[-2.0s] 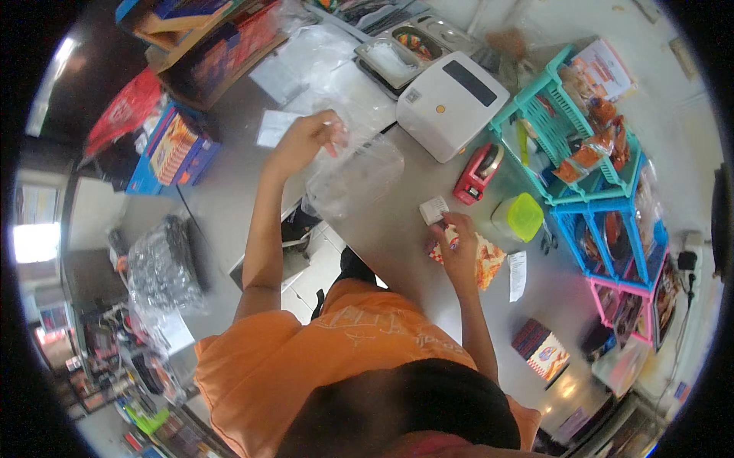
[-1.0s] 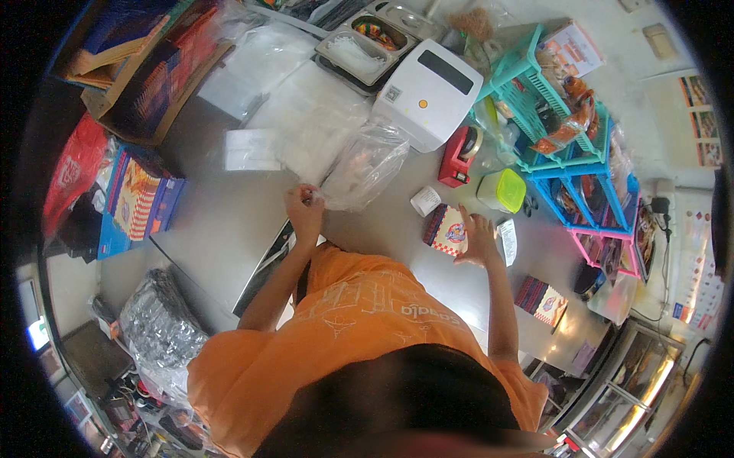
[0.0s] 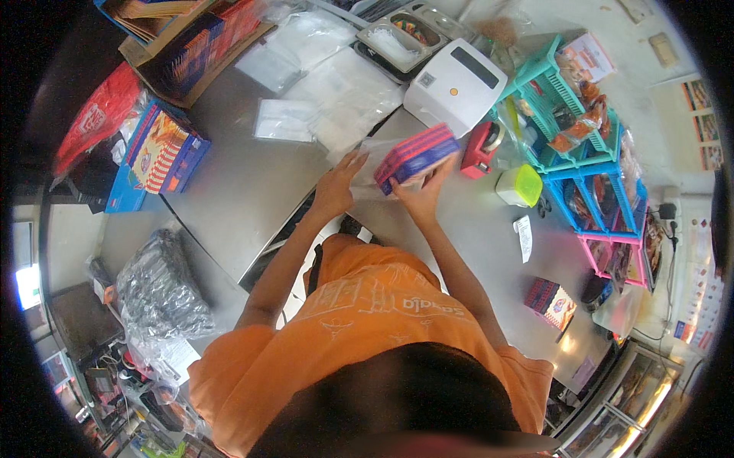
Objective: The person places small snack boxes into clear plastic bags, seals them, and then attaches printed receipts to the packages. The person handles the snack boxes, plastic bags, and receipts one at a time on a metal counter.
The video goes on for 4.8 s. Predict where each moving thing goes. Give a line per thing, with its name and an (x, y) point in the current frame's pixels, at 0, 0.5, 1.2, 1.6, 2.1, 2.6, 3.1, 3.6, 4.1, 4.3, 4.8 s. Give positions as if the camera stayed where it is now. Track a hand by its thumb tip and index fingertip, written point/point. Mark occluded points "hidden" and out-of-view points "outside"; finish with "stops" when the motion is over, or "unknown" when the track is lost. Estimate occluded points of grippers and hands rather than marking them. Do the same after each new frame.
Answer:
printed snack box: (416, 159) (403, 150) (374, 174) (383, 194) (383, 194) (406, 200) (382, 193) (404, 169) (292, 60) (175, 38) (370, 194)
clear plastic bag: (374, 169) (372, 186) (387, 164) (395, 183) (403, 189) (407, 189) (397, 191) (381, 164) (266, 67) (158, 49) (367, 208)
left hand: (345, 189)/(364, 153) (350, 178)/(363, 139) (350, 134)/(354, 115) (437, 203)/(454, 179) (348, 153)/(343, 161) (467, 193)/(457, 159) (391, 219)/(396, 171) (394, 163)/(394, 137) (200, 151)/(205, 139) (149, 66)/(149, 55) (367, 198)/(374, 198)
right hand: (390, 181)/(449, 149) (384, 166)/(439, 135) (400, 194)/(401, 138) (399, 208)/(398, 163) (457, 226)/(462, 216) (438, 200)/(456, 153) (417, 177)/(410, 171) (448, 185)/(466, 147) (350, 189)/(333, 172) (415, 58)/(414, 54) (426, 47)/(424, 47)

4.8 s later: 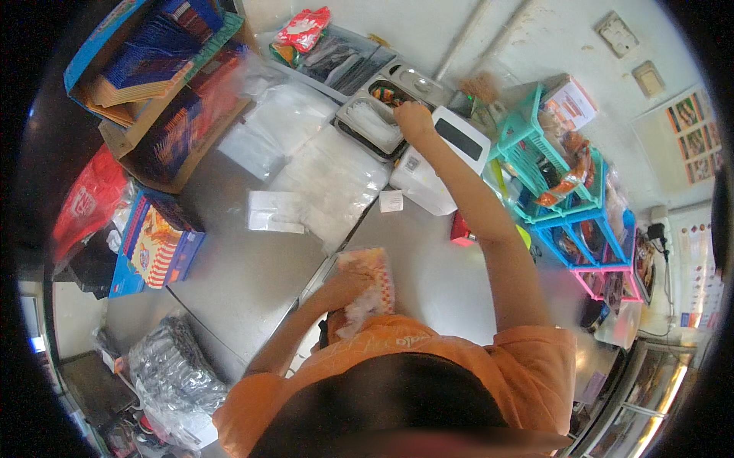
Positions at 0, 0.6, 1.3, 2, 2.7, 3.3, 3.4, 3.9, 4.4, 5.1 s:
printed snack box: (367, 286) (370, 282) (367, 285) (368, 282) (372, 287) (297, 275) (267, 276) (246, 302) stops
clear plastic bag: (365, 291) (365, 272) (366, 288) (366, 286) (368, 287) (294, 276) (265, 278) (244, 304) (247, 311) (247, 311)
clear plastic bag: hidden hidden hidden hidden hidden hidden (288, 118) (284, 116) (300, 38) (432, 274)
left hand: (364, 282)/(370, 279) (370, 267)/(365, 252) (367, 269)/(365, 265) (366, 269)/(363, 264) (369, 289)/(368, 274) (284, 301)/(273, 285) (261, 306)/(247, 293) (232, 310)/(224, 306) (243, 233)/(254, 232) (428, 258)/(435, 240)
right hand: (406, 117)/(405, 116) (383, 280)/(379, 272) (376, 268)/(384, 252) (374, 264)/(385, 253) (404, 233)/(405, 226) (297, 115)/(296, 111) (294, 112)/(292, 106) (291, 116)/(296, 116) (314, 40)/(319, 37) (438, 290)/(469, 263)

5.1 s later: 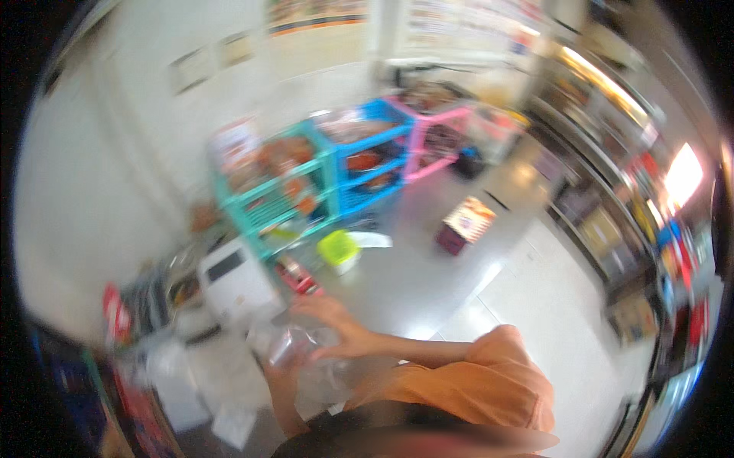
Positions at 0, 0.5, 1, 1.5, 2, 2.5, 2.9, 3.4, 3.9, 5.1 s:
clear plastic bag: (304, 355) (335, 343) (320, 361) (315, 330) (306, 432) outside outside (247, 455) (345, 386) (332, 350)
left hand: (293, 350)/(286, 335) (305, 327)/(296, 313) (317, 350)/(314, 359) (279, 384)/(257, 369) (321, 427)/(293, 434) outside outside outside outside/(343, 456) (190, 343)/(189, 341)
right hand: (314, 359)/(302, 325) (345, 357)/(344, 353) (323, 367)/(326, 362) (367, 279)/(371, 277) (303, 412)/(290, 409) outside (224, 401)/(211, 401) (253, 381)/(234, 373) (328, 285)/(313, 278) (360, 339)/(348, 320)

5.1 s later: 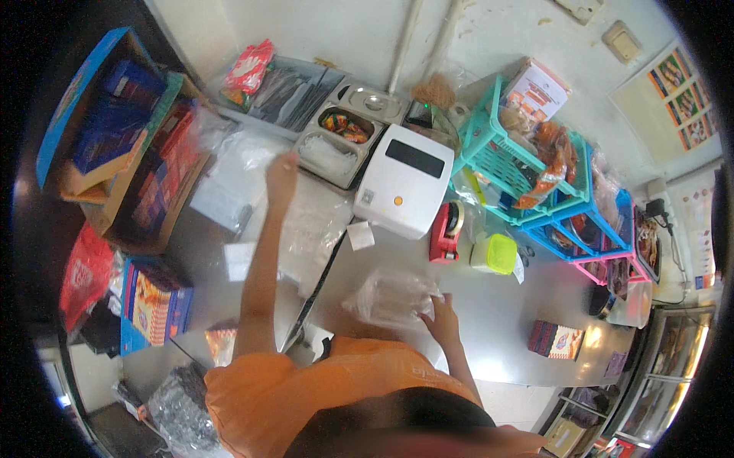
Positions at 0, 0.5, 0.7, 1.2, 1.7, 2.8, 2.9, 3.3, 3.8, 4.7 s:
printed snack box: (562, 342) (562, 342) (562, 342) (562, 342) (562, 342) (553, 342) (555, 344) (543, 343) (461, 343) (423, 342)
clear plastic bag: (393, 298) (395, 308) (397, 310) (397, 306) (393, 297) (394, 287) (398, 290) (405, 300) (401, 318) (411, 318)
wrapped black plastic spoons: hidden hidden hidden (269, 76) (254, 77) hidden hidden hidden (367, 311) (354, 317)
left hand: (296, 163)/(297, 160) (272, 84)/(263, 82) (279, 84)/(267, 82) (281, 80)/(273, 77) (262, 79)/(247, 73) (355, 293)/(346, 266) (361, 291)/(349, 267) (379, 291)/(367, 269) (380, 312)/(372, 296) (376, 299)/(377, 295)
right hand: (420, 316)/(432, 295) (414, 326)/(429, 313) (412, 325)/(431, 315) (413, 323)/(431, 312) (409, 319)/(428, 303) (538, 347)/(558, 311) (536, 346)/(561, 315) (529, 335)/(552, 314) (464, 334)/(476, 306) (409, 333)/(417, 295)

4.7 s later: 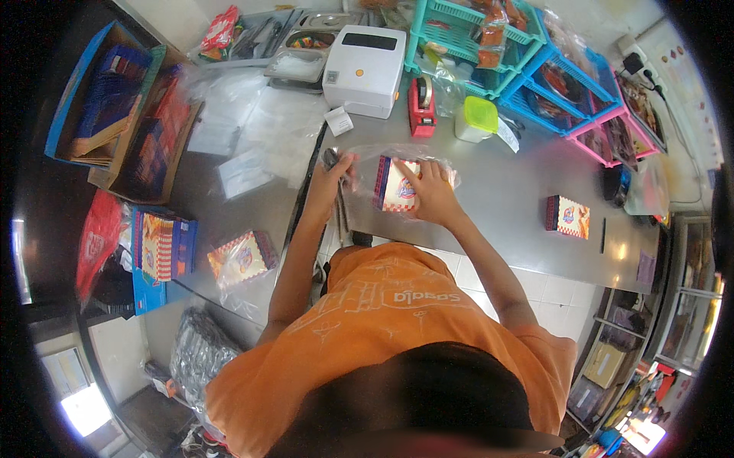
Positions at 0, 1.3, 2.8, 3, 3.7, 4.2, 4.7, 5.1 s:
printed snack box: (568, 218) (561, 217) (392, 182) (382, 170) stops
clear plastic bag: (396, 175) (408, 173) (386, 164) (391, 164) (388, 170) (388, 177) (391, 188) (395, 187)
wrapped black plastic spoons: (337, 183) (335, 189) (350, 168) (358, 171) (374, 197) (377, 208) (375, 223) hidden
left hand: (354, 157)/(356, 158) (355, 167)/(356, 149) (369, 154)/(372, 127) (350, 136)/(360, 122) (307, 128)/(339, 118) (352, 164)/(353, 151) (366, 184)/(371, 179) (346, 180)/(349, 174)
right hand: (406, 209)/(400, 158) (553, 236)/(565, 198) (395, 207)/(371, 170) (382, 189)/(380, 162) (381, 203)/(377, 196) (387, 212)/(380, 194) (394, 229)/(396, 226) (458, 190)/(460, 186)

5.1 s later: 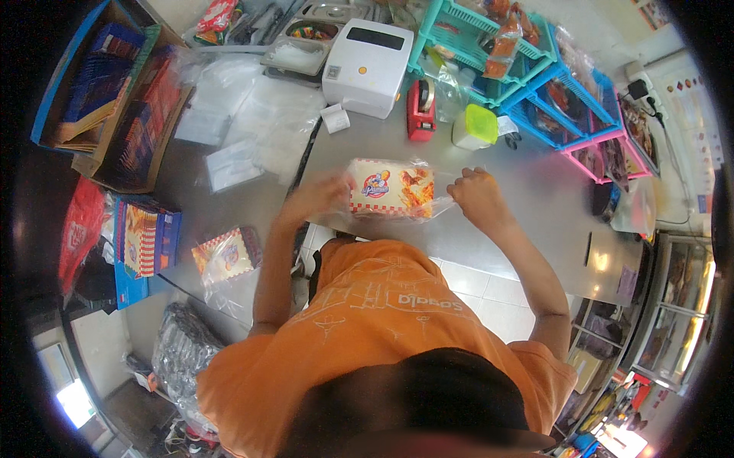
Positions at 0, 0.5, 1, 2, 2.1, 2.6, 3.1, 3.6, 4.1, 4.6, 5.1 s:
printed snack box: (391, 189) (379, 198) (377, 195) (351, 200) (373, 205) (366, 199) (361, 173) (195, 83) (232, 186) (350, 186) (342, 190)
clear plastic bag: (390, 192) (376, 197) (370, 196) (359, 189) (373, 192) (371, 184) (347, 170) (194, 84) (238, 192) (360, 195) (350, 187)
left hand: (341, 182)/(344, 176) (353, 219)/(352, 216) (330, 213)/(330, 211) (412, 186)/(400, 171) (379, 209)/(367, 170) (388, 208)/(372, 172) (311, 120)/(330, 146) (108, 80)/(118, 33) (216, 185)/(219, 187) (358, 192)/(360, 190) (339, 176)/(338, 183)
right hand: (453, 199)/(456, 196) (436, 205)/(438, 196) (428, 214)/(430, 213) (369, 199)/(373, 179) (372, 195)/(372, 188) (370, 174)/(367, 174) (411, 174)/(407, 149) (313, 225)/(294, 222) (315, 62)/(316, 62) (322, 45)/(323, 45) (362, 175)/(355, 174)

